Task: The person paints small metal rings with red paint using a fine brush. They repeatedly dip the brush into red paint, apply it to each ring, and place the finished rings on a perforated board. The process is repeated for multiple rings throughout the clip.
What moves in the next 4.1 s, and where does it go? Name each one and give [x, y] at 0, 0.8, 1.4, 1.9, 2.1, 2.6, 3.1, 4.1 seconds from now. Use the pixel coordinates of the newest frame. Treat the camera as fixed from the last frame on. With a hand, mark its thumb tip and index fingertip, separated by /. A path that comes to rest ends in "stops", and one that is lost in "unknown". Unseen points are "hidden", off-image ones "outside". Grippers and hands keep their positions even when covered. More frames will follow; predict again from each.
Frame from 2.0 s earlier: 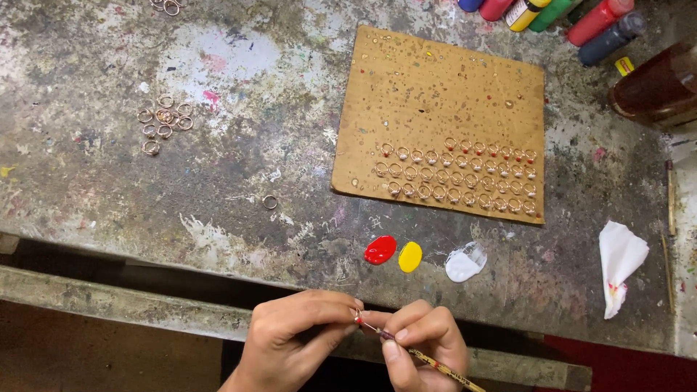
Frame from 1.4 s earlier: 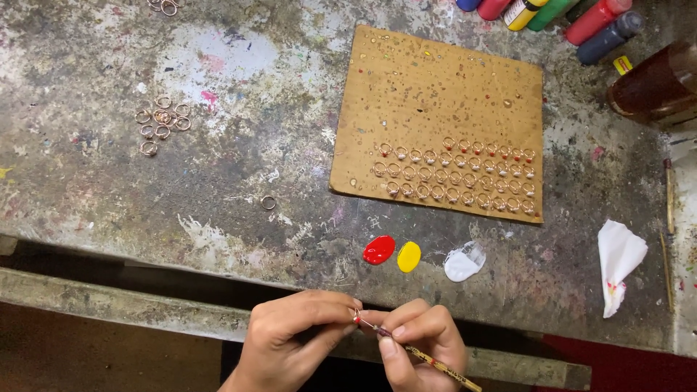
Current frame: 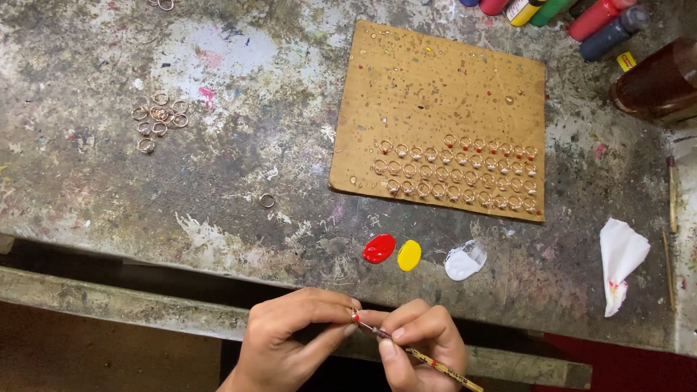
fine paintbrush with yellow patterned handle: [421, 357] [421, 357] [422, 357] [423, 357] [424, 358] [513, 375] [521, 384] [503, 375]
small rose-gold metal ring: [355, 315] [355, 316] [356, 315] [355, 316] [355, 317] [405, 300] hidden hidden
left hand: [353, 323]/[355, 319] [352, 323]/[354, 320] [353, 324]/[354, 321] [353, 324]/[354, 321] [352, 325]/[356, 322] [399, 316]/[405, 308] [443, 139]/[441, 140] [444, 129]/[449, 136]
right hand: [384, 341]/[399, 341] [385, 340]/[399, 342] [385, 342]/[398, 341] [386, 342]/[400, 342] [388, 344]/[400, 345] [483, 358]/[495, 363] [482, 371]/[495, 371] [474, 366]/[489, 365]

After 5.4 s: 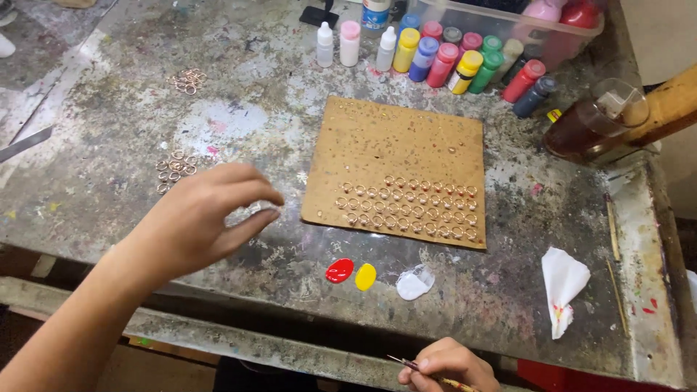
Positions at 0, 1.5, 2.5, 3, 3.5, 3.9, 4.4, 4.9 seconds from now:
fine paintbrush with yellow patterned handle: [438, 377] [374, 308] [422, 357] [374, 368] [365, 367] stops
small rose-gold metal ring: hidden [281, 353] [305, 337] [317, 328] [318, 331] [313, 334] [316, 330] [317, 329]
left hand: [277, 216]/[278, 207] [276, 357]/[264, 352] [298, 345]/[291, 344] [307, 337]/[306, 331] [310, 341]/[312, 308] [311, 340]/[305, 337] [309, 336]/[306, 330] [307, 335]/[306, 329]
right hand: [408, 372]/[418, 369] [365, 302]/[362, 298] [415, 348]/[425, 354] [352, 354]/[358, 354] [345, 357]/[354, 356] [346, 358]/[353, 356] [344, 354]/[352, 354] [343, 352]/[350, 353]

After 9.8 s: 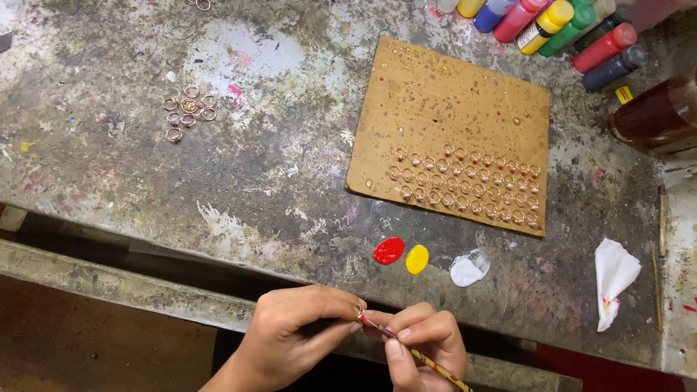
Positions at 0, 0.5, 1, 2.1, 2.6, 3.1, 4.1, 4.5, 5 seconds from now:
fine paintbrush with yellow patterned handle: [418, 355] [418, 355] [420, 357] [419, 358] [419, 358] [418, 359] [498, 380] [498, 372] [496, 372]
small rose-gold metal ring: [359, 315] [360, 315] [361, 315] [362, 314] [361, 315] [361, 314] [413, 288] hidden hidden
left hand: [360, 322]/[358, 320] [360, 324]/[360, 322] [360, 326]/[359, 321] [361, 323]/[358, 319] [359, 324]/[359, 319] [360, 323]/[358, 321] [383, 301]/[389, 287] [433, 147]/[427, 147] [437, 149]/[436, 152]
right hand: [393, 340]/[402, 341] [393, 340]/[403, 341] [393, 342]/[404, 343] [391, 344]/[402, 343] [391, 342]/[402, 344] [391, 345]/[402, 345] [473, 372]/[493, 371] [475, 349]/[483, 359] [475, 355]/[484, 359]

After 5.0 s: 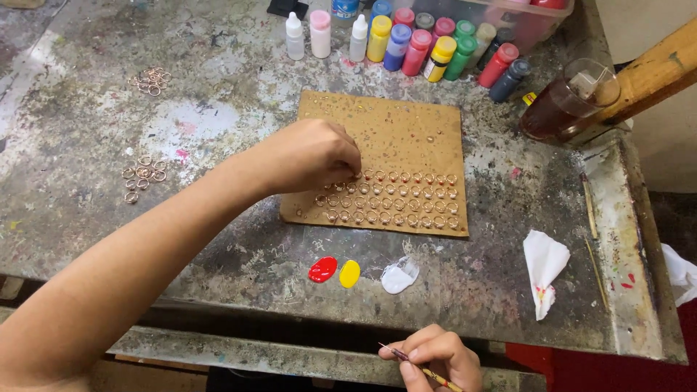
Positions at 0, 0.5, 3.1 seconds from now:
fine paintbrush with yellow patterned handle: [424, 370] [426, 371] [576, 350]
left hand: [354, 176]/[355, 179] [348, 174]/[353, 176] outside
right hand: [405, 357]/[412, 360] [406, 355]/[414, 358] [553, 352]/[547, 338]

